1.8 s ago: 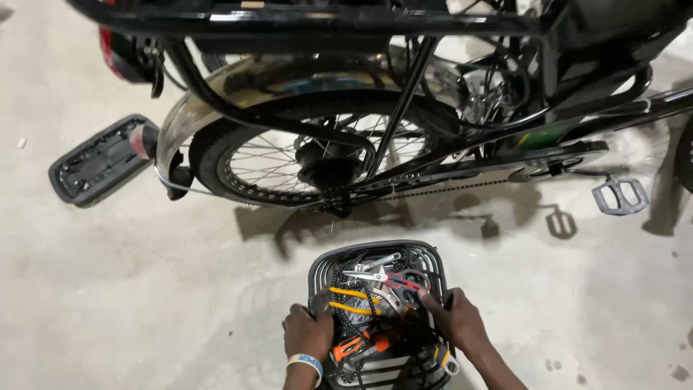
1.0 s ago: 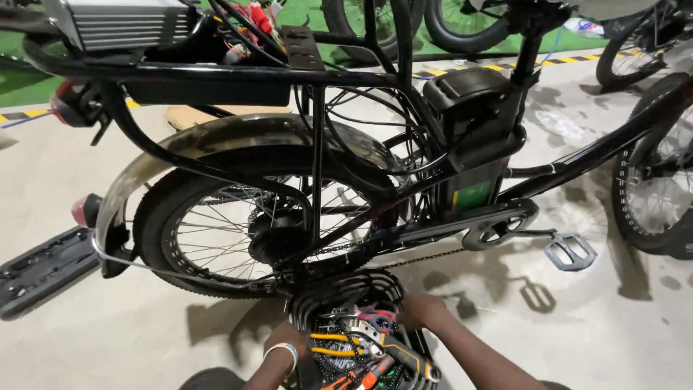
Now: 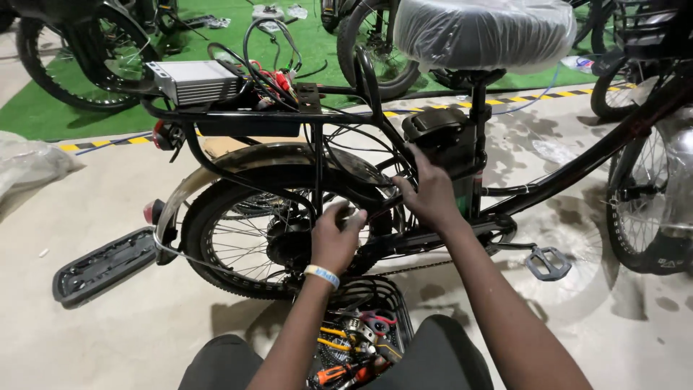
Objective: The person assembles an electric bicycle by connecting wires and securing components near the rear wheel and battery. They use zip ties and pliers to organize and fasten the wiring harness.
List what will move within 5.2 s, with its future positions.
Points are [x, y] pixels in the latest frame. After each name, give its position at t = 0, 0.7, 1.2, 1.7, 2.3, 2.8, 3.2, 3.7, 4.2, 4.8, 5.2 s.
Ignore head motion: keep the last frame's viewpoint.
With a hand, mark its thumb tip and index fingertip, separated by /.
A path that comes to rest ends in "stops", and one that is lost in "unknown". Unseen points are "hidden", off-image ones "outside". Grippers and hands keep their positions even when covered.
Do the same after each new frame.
bundle of black cables: [363, 152] [359, 163] [366, 164] [368, 155] [367, 141] [377, 146] [372, 140] stops
left hand: [366, 214]/[349, 207] [356, 176]/[352, 175] [362, 173]/[350, 176] [354, 149]/[345, 144] [355, 120]/[341, 122] [376, 132]/[380, 127] [363, 257]/[362, 249] [345, 317]/[341, 315] [346, 328]/[339, 328] [346, 301]/[347, 292] [342, 305]/[345, 302]
right hand: [396, 183]/[409, 145] [397, 180]/[408, 148] [435, 174]/[444, 151] [438, 155]/[450, 123] [388, 166]/[391, 155] [396, 163]/[395, 127] [379, 177]/[413, 132] [370, 299]/[367, 290] [350, 312]/[352, 314] [361, 303]/[357, 301] [371, 298]/[377, 296]

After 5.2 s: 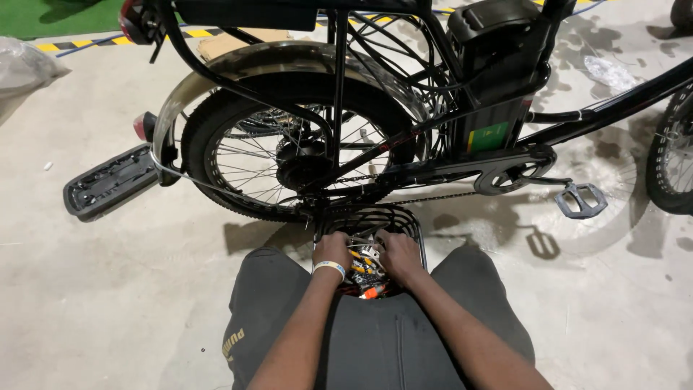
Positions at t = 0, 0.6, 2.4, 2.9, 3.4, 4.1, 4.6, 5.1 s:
white zip tie: hidden [424, 181] [460, 75] [457, 132] [456, 113] [415, 115] [415, 131] [422, 133]
bundle of black cables: [392, 52] [392, 52] [459, 66] [444, 81] [448, 79] [443, 83] [455, 95] [457, 103]
left hand: [346, 251]/[349, 248] [398, 213]/[402, 209] [454, 49]/[486, 8] [433, 64]/[441, 52] [439, 71]/[446, 58] [441, 70]/[443, 61] [451, 81]/[446, 77] [451, 79]/[445, 80]
right hand: [376, 246]/[383, 244] [432, 170]/[440, 160] [467, 57]/[461, 72] [482, 85]/[464, 97] [467, 75]/[476, 91] [432, 130]/[423, 124] [446, 146]/[437, 145] [439, 158]/[426, 150]

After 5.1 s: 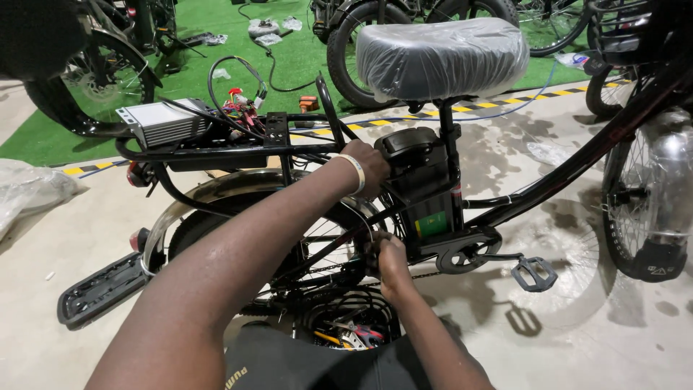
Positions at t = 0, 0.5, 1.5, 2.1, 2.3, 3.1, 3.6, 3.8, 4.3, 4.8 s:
white zip tie: [365, 220] [358, 204] [374, 215] [372, 211] [372, 210] [364, 191] [377, 187] [383, 186] [399, 181] [391, 180]
left hand: [371, 182]/[371, 179] [370, 190]/[370, 179] [372, 186]/[369, 174] [375, 188]/[369, 176] [375, 187]/[370, 177] [374, 169]/[376, 159] [377, 177]/[381, 156] [383, 175]/[382, 164] [383, 174]/[387, 170] [378, 168]/[380, 164]
right hand: [381, 241]/[371, 234] [360, 217]/[350, 216] [379, 239]/[378, 227] [377, 228]/[379, 220] [378, 229]/[381, 220] [370, 198]/[371, 196] [375, 197]/[377, 196] [383, 200]/[390, 194] [404, 189]/[406, 180] [390, 186]/[399, 183]

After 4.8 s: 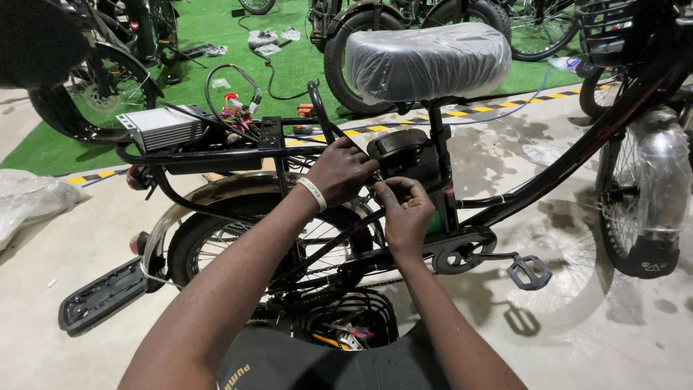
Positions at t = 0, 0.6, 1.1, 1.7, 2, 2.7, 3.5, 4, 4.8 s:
white zip tie: [379, 180] [374, 181] [373, 182] [374, 177] [375, 172] [366, 175] [356, 179] [354, 172] [349, 159]
bundle of black cables: [370, 186] [367, 189] [367, 189] [367, 187] [367, 186] [370, 181] [352, 174] [346, 169] [345, 164]
left hand: [366, 169]/[368, 165] [366, 166]/[367, 166] [366, 166]/[366, 166] [366, 167]/[365, 167] [364, 171]/[364, 169] [360, 175]/[372, 154] [336, 189]/[334, 184] [335, 172]/[328, 165] [330, 164]/[319, 158]
right hand: [377, 185]/[385, 183] [378, 187]/[385, 185] [376, 187]/[385, 186] [386, 180]/[382, 175] [388, 174]/[382, 169] [385, 155]/[391, 162] [392, 148]/[392, 145] [383, 169]/[395, 185] [367, 161]/[362, 147]

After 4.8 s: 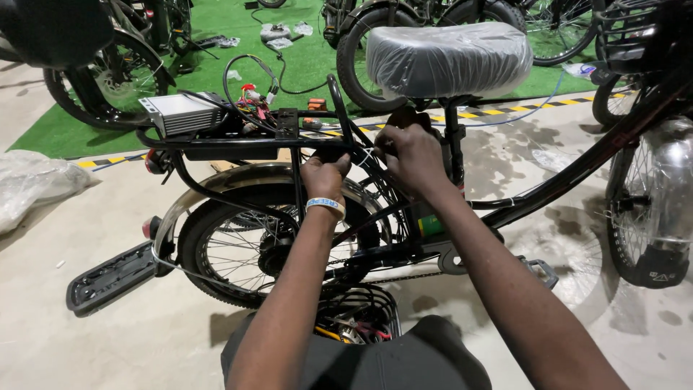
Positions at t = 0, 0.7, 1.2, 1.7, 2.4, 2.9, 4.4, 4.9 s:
white zip tie: [367, 155] [363, 159] [362, 160] [358, 149] [357, 144] hidden [366, 152] [360, 151]
left hand: [348, 159]/[337, 152] [344, 152]/[332, 152] [349, 161]/[353, 169] [354, 166]/[352, 156] [352, 159]/[350, 155] [363, 163]/[358, 158] [350, 175]/[350, 171] [349, 283]/[348, 278]
right hand: [387, 157]/[382, 143] [374, 153]/[372, 158] [371, 150]/[369, 154] [365, 144]/[365, 144] [365, 127]/[363, 128] [367, 139]/[358, 146] [390, 118]/[383, 131] [370, 291]/[369, 291]

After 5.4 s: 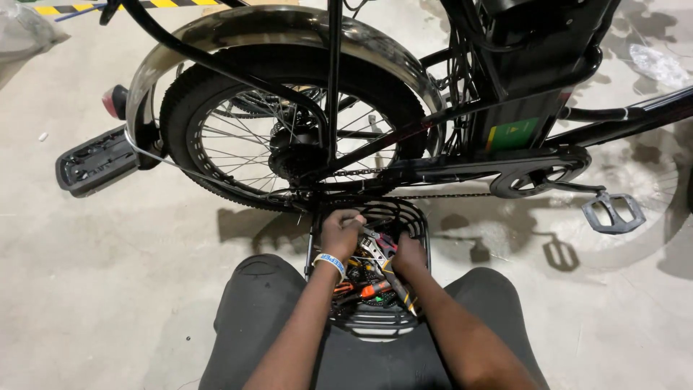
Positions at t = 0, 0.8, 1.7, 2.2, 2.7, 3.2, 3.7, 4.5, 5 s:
red and grey scissors: [384, 243] [393, 232] [601, 277] hidden hidden hidden hidden [655, 23] [400, 279]
bundle of black cables: [440, 4] [440, 4] [440, 4] [435, 16] [432, 15] [436, 18] [433, 17] [432, 16] [437, 5]
left hand: [360, 217]/[358, 214] [380, 218]/[369, 227] [414, 85]/[412, 65] [414, 26]/[411, 19] [420, 18]/[416, 12] [414, 26]/[410, 20] [411, 29]/[404, 18] [411, 27]/[404, 15] [420, 33]/[413, 22]
right hand: [398, 255]/[405, 244] [420, 236]/[430, 234] [449, 206]/[444, 214] [513, 128]/[505, 142] [534, 114]/[535, 138] [535, 100]/[534, 123] [522, 92]/[525, 117] [507, 86]/[510, 119] [410, 267]/[416, 255]

